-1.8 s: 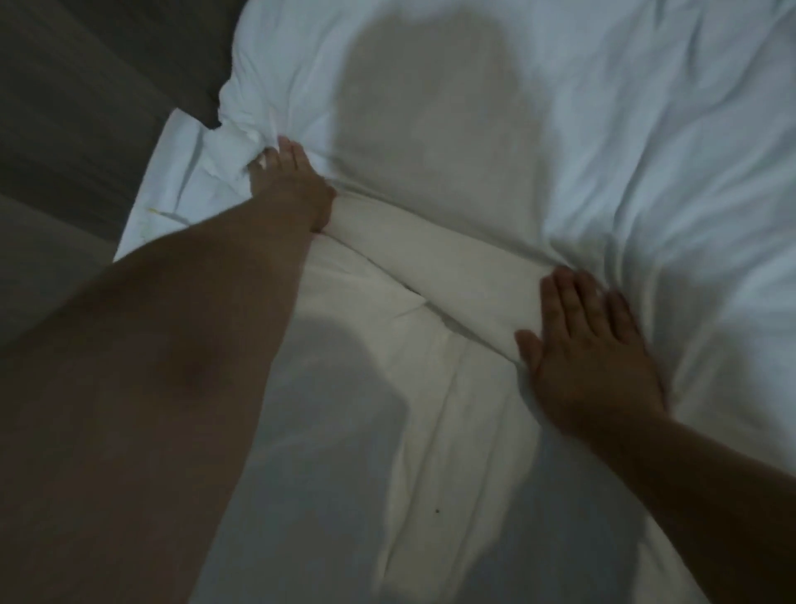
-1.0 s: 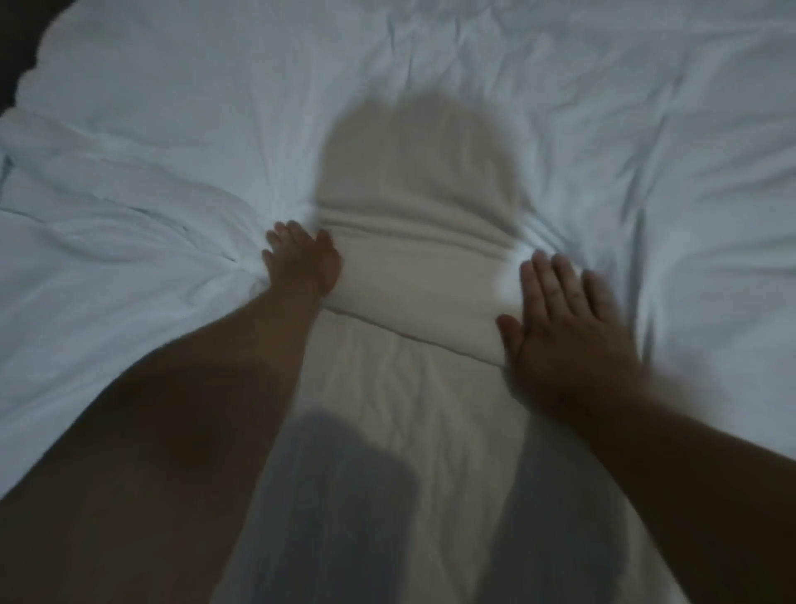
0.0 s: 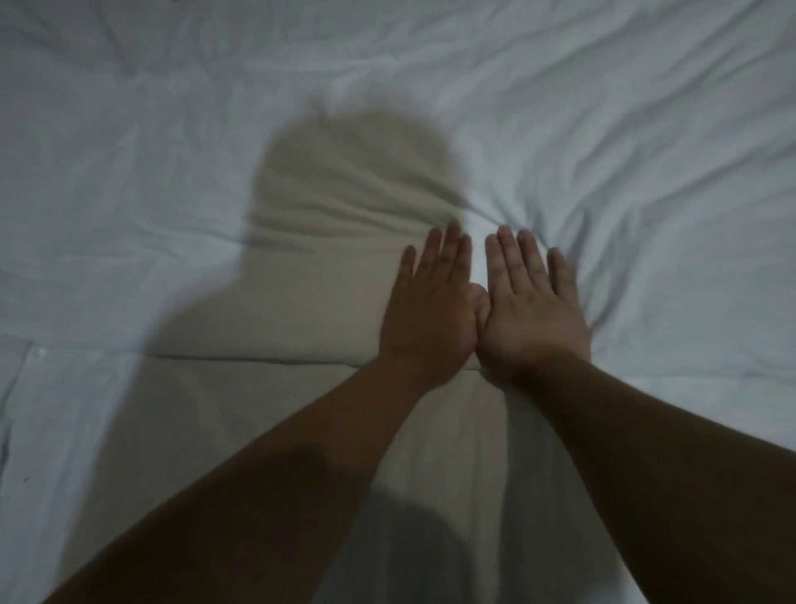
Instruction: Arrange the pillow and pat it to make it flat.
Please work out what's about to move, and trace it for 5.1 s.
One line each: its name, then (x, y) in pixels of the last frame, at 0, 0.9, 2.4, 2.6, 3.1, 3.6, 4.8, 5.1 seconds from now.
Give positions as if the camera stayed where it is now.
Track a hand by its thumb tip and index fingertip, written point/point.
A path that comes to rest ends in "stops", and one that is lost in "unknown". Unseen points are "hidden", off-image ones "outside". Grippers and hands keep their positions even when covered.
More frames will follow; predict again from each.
left hand: (466, 284)/(448, 237) (659, 262)/(626, 209) (754, 273)/(758, 207) (758, 271)/(753, 208) (764, 268)/(762, 205) (764, 266)/(757, 204) outside outside
right hand: (481, 282)/(501, 236) outside outside outside outside outside outside outside

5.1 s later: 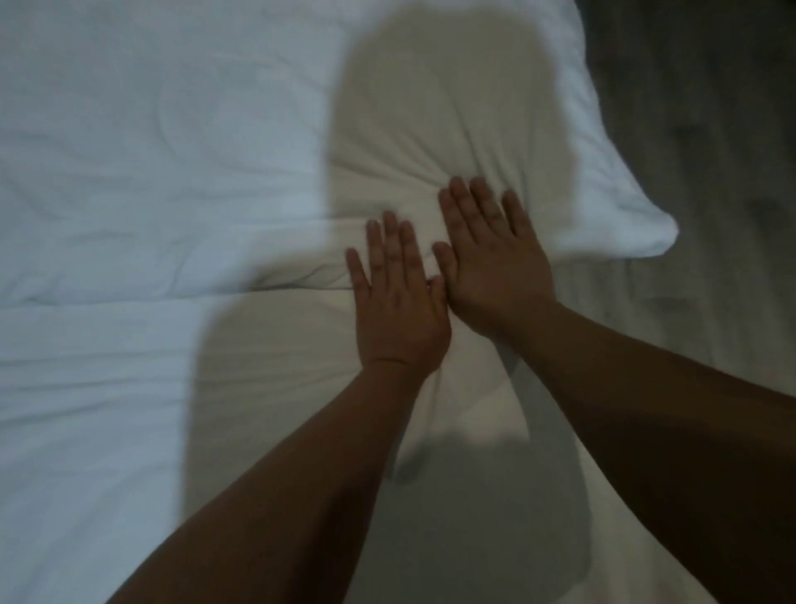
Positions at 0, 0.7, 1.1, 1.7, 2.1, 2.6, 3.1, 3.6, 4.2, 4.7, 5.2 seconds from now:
white duvet: (298, 143) (298, 143) (298, 143) (298, 143) (319, 153) (210, 183) stops
left hand: (433, 271)/(393, 227) (644, 319)/(632, 271) (544, 270)/(559, 224) (348, 230)/(316, 184) (346, 234)/(313, 189) (350, 233)/(316, 188) (33, 257)/outside (25, 269)/(1, 220) outside outside outside
right hand: (444, 242)/(456, 192) (708, 314)/(733, 287) (639, 254)/(656, 223) (488, 223)/(501, 176) (614, 266)/(634, 265) (380, 243)/(385, 198) (364, 237)/(387, 193) (71, 251)/(84, 203) outside outside outside

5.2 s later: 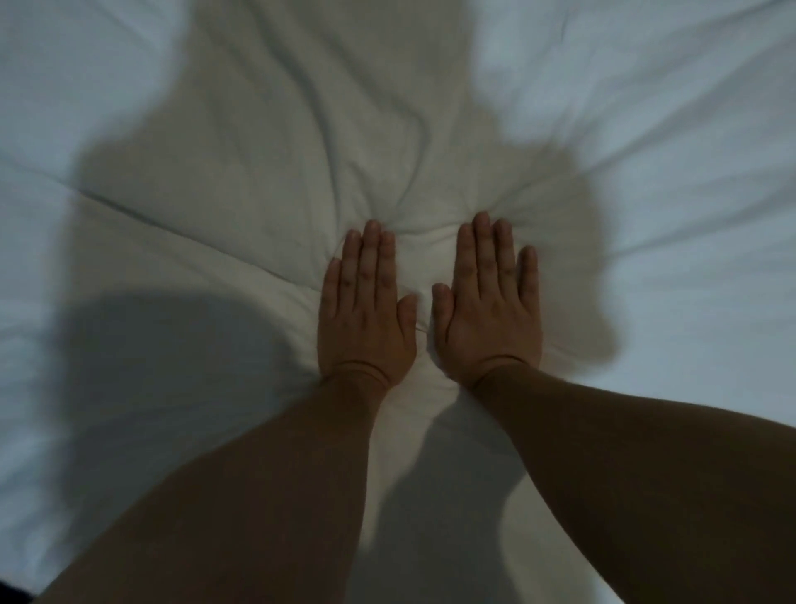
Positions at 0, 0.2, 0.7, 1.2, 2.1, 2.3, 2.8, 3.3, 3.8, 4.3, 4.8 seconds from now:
left hand: (403, 288)/(375, 232) (405, 287)/(377, 231) (404, 287)/(376, 234) (363, 260)/(340, 200) (158, 166)/(131, 107) (133, 155)/(115, 96) outside outside outside outside outside
right hand: (445, 283)/(477, 225) (447, 281)/(477, 223) (446, 280)/(479, 224) (451, 281)/(482, 226) (201, 185)/(249, 136) (203, 183)/(247, 136) (91, 134)/(156, 104) outside outside outside outside

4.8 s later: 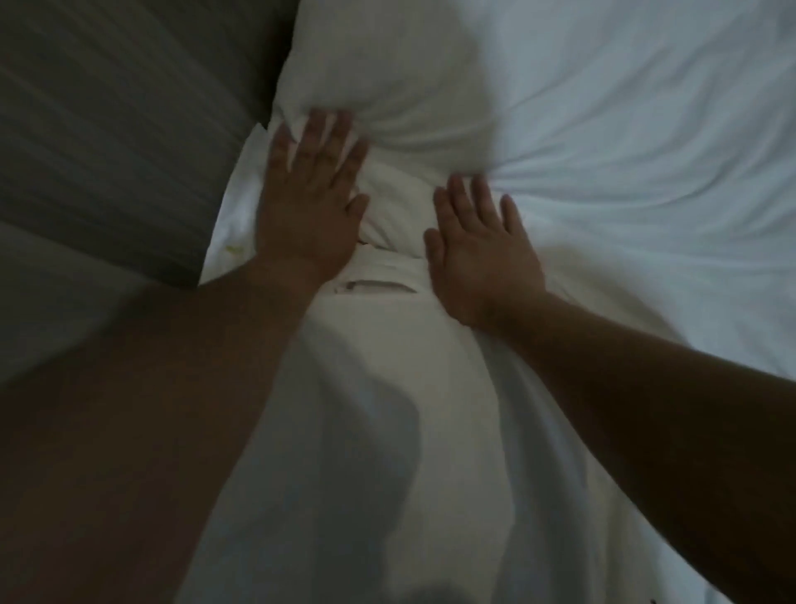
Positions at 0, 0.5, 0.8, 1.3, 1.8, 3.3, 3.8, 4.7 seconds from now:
left hand: (370, 194)/(363, 140) (394, 207)/(371, 165) (641, 318)/(623, 262) (773, 302)/(679, 263) outside unknown
right hand: (433, 227)/(444, 184) (721, 337)/(758, 288) (714, 336)/(756, 282) outside outside unknown

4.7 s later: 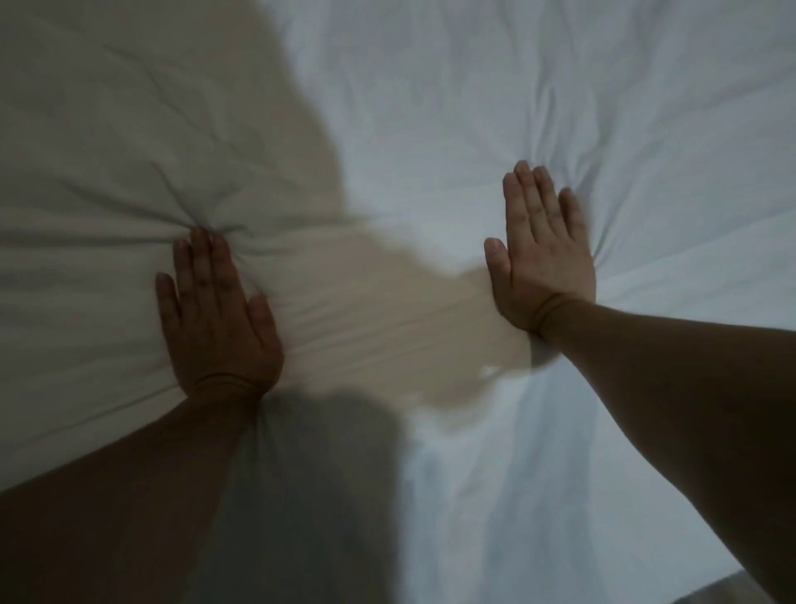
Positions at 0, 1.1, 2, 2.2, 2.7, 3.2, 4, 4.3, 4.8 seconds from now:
left hand: (251, 293)/(205, 240) (399, 261)/(359, 206) (436, 244)/(405, 192) (582, 191)/(536, 150) (646, 170)/(625, 120) (640, 172)/(628, 121) (663, 165)/(625, 126) outside/(795, 81) outside
right hand: (495, 236)/(519, 175) (493, 238)/(513, 179) (688, 176)/(702, 121) (690, 176)/(704, 121) (750, 157)/(760, 101) outside outside outside outside/(795, 133)

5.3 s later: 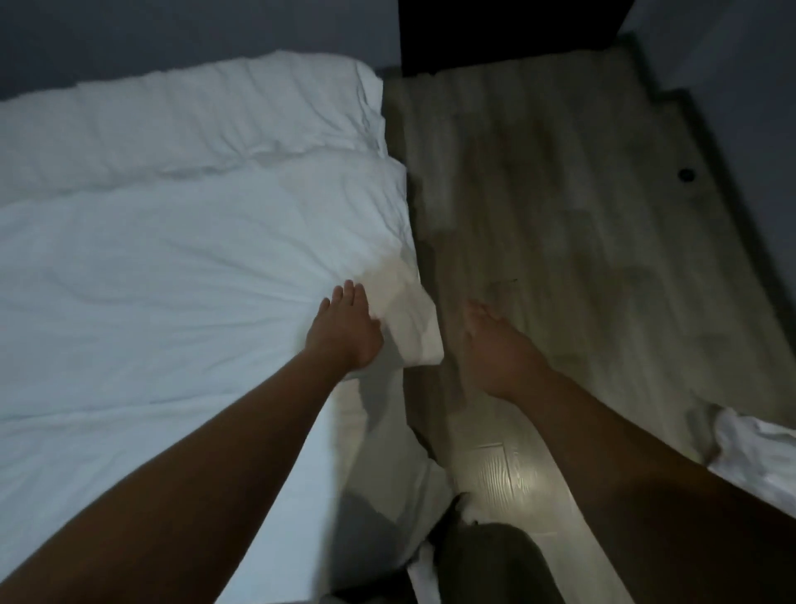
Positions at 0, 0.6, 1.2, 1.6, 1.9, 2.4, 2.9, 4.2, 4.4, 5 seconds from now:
white duvet: (199, 237) (199, 237) (199, 237) (199, 237) (199, 237) (199, 237) outside outside (126, 53) (172, 240)
left hand: (375, 315)/(354, 281) (495, 137)/(446, 105) (390, 19)/(346, 3) outside (359, 1)/outside (360, 59)/(337, 57) outside outside outside (400, 290)/(396, 294)
right hand: (467, 334)/(474, 296) (606, 114)/(592, 76) outside outside outside (384, 23)/(359, 22) outside outside outside/(190, 1) (327, 281)/(308, 296)

